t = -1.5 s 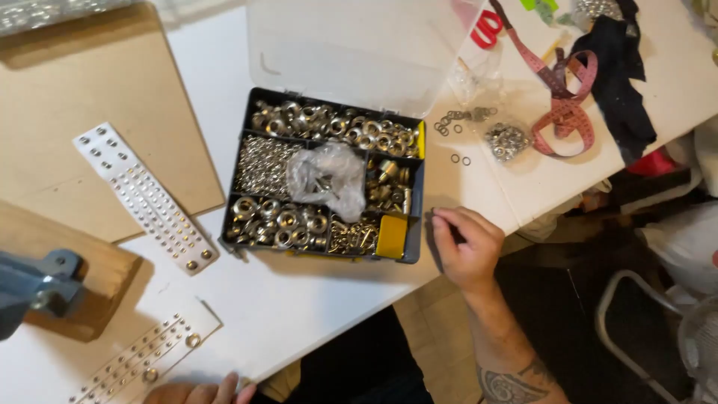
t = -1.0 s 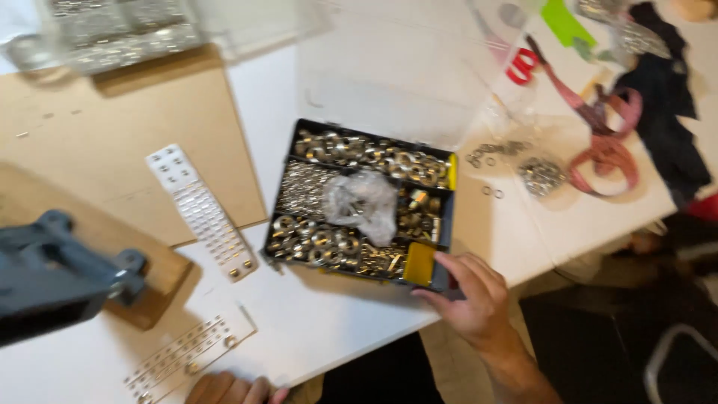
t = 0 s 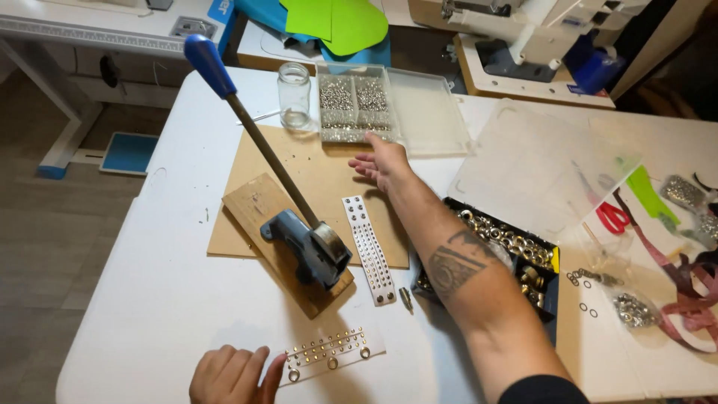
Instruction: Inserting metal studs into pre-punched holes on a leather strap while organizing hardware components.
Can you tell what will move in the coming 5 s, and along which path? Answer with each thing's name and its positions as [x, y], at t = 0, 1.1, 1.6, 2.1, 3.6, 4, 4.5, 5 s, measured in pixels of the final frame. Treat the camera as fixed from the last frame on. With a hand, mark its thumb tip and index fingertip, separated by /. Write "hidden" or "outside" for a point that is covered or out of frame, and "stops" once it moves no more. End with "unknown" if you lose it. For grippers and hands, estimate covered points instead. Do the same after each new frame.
large clear box of silver studs: [356, 105] [443, 107] [462, 118] [462, 138] stops
small clear snap box with blue latch: hidden [358, 113] [358, 113] [354, 115] outside [205, 341] [215, 322] [233, 318]
left hand: [288, 352]/[267, 353] [283, 354]/[264, 356] [282, 354]/[263, 356] [278, 346]/[255, 362] outside/[259, 386] [173, 361]/[154, 325] [170, 362]/[147, 332] [227, 364]/[244, 290]
right hand: [366, 133]/[366, 144] [440, 128]/[421, 126] [453, 136]/[433, 139] [371, 135]/[358, 88] outside/[333, 363] [230, 381]/[210, 309] [248, 388]/[236, 334] [324, 398]/[327, 385]

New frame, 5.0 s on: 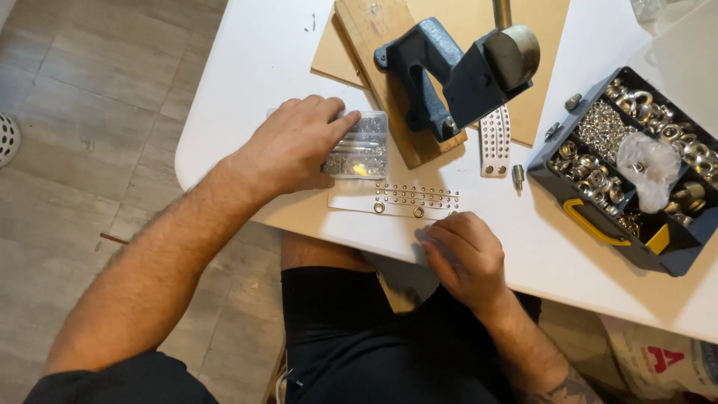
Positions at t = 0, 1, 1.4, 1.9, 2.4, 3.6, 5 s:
small clear snap box with blue latch: [334, 145] [313, 147] [318, 149] [329, 149] [326, 149] [319, 135] [295, 154]
left hand: [325, 185]/[354, 116] [282, 184]/[292, 117] [283, 186]/[299, 113] [278, 173]/[306, 108] [265, 168]/[309, 102] [227, 132]/[208, 88] [231, 82]/[227, 77]
right hand: [422, 240]/[426, 231] [348, 131]/[340, 104] [319, 107]/[316, 103] [317, 113]/[320, 117] [328, 106]/[328, 112] [441, 229]/[436, 228] [600, 207]/[617, 204]

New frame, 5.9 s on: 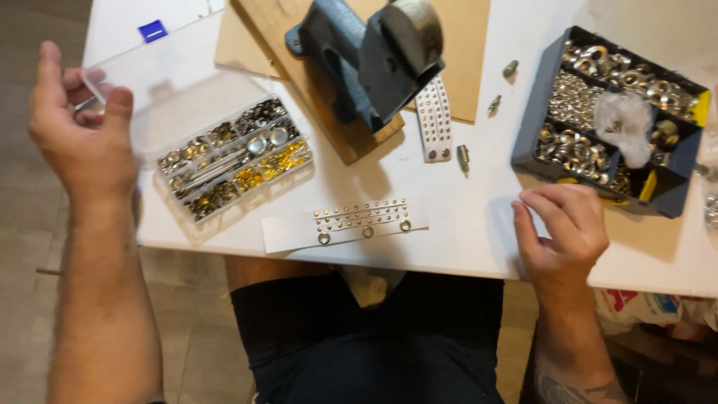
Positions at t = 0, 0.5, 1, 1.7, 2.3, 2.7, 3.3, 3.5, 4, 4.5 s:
white studded strap with snaps: [433, 112] [434, 111] [457, 116] [458, 118] [455, 128] stops
left hand: [126, 84]/[47, 47] [119, 84]/[53, 53] [114, 85]/[89, 77] [116, 85]/[86, 76] [114, 90]/[82, 76] [114, 94]/[73, 69] [113, 97]/[64, 66] [110, 99]/[62, 68] [150, 139]/[148, 152] [173, 136]/[165, 148]
right hand: [520, 195]/[523, 199] [431, 154]/[446, 154] [479, 142]/[477, 136] [467, 157]/[458, 152] [409, 219]/[407, 211] [411, 217]/[409, 212] [415, 217]/[415, 205] stops

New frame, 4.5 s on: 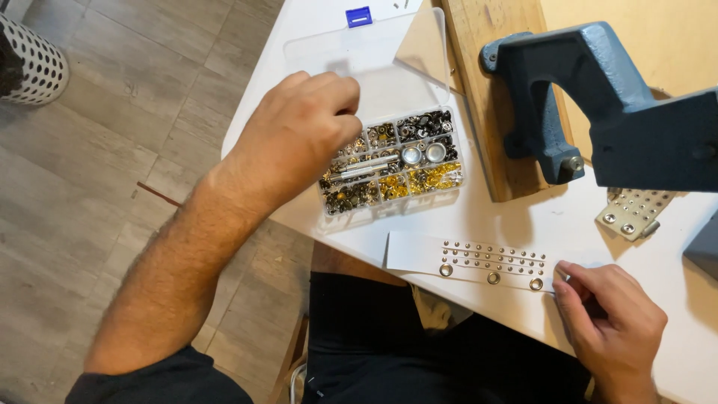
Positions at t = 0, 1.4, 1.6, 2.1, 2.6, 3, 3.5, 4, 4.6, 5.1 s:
dark metal snap cap: hidden hidden hidden hidden hidden hidden hidden [550, 297] [543, 309] [539, 311]
left hand: [336, 123]/[330, 135] [413, 115]/[418, 126] [420, 120]/[415, 115] [426, 113]/[415, 121] [487, 292]/[477, 289] [509, 329]/[495, 325] [490, 311]/[474, 308] [458, 262]/[449, 261] [509, 295]/[526, 290] [553, 311]/[539, 308]
right hand: [557, 279]/[562, 268] [565, 280]/[566, 268] [565, 279]/[566, 268] [566, 278]/[568, 268] [560, 295]/[567, 282] [506, 323]/[502, 311] [531, 316]/[546, 323] [558, 299]/[554, 297] [538, 307]/[547, 316] [529, 316]/[538, 316]

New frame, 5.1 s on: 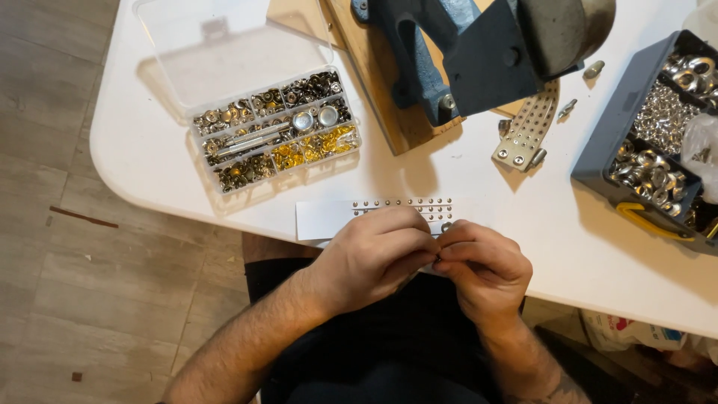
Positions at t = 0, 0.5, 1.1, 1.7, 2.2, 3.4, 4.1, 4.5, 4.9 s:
dark metal snap cap: [441, 256] [448, 261] [483, 233] [444, 189] [444, 182] [446, 181] [442, 184] [450, 178] hidden
small dark snap post: [434, 254] [431, 253] hidden hidden [398, 177] [398, 177] hidden hidden hidden
left hand: [442, 252]/[433, 252] [433, 249]/[427, 248] [363, 204]/[360, 219] [387, 181]/[386, 195] [214, 123]/[210, 115] [200, 101]/[201, 129] [390, 177]/[384, 184] [386, 190]/[381, 203] [321, 197]/[317, 192]
right hand: [431, 262]/[442, 260] [438, 270]/[453, 258] [476, 227]/[485, 228] [452, 179]/[448, 185] [446, 182]/[451, 177] [447, 180]/[452, 177] [444, 181]/[445, 179] [459, 176]/[456, 183] [409, 200]/[409, 195]

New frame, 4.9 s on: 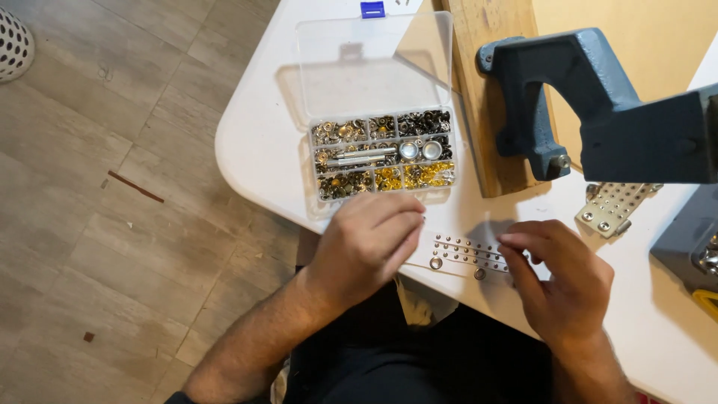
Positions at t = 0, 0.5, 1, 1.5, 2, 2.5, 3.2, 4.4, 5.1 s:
small silver snap piece: hidden hidden hidden hidden [303, 126] [288, 111] [299, 114] [450, 203] hidden
left hand: [426, 224]/[424, 218] [425, 118]/[416, 125] [276, 82]/[280, 79] [277, 89]/[277, 94] [298, 121]/[298, 109] [283, 105]/[282, 110] [300, 112]/[295, 107] [440, 221]/[438, 231] [279, 153]/[291, 149]
right hand: [503, 243]/[505, 238] [440, 121]/[438, 120] [353, 117]/[353, 116] [340, 121]/[333, 120] [296, 132]/[305, 124] [324, 155]/[346, 164] [347, 158]/[344, 158] [470, 208]/[473, 210] [327, 162]/[333, 160]

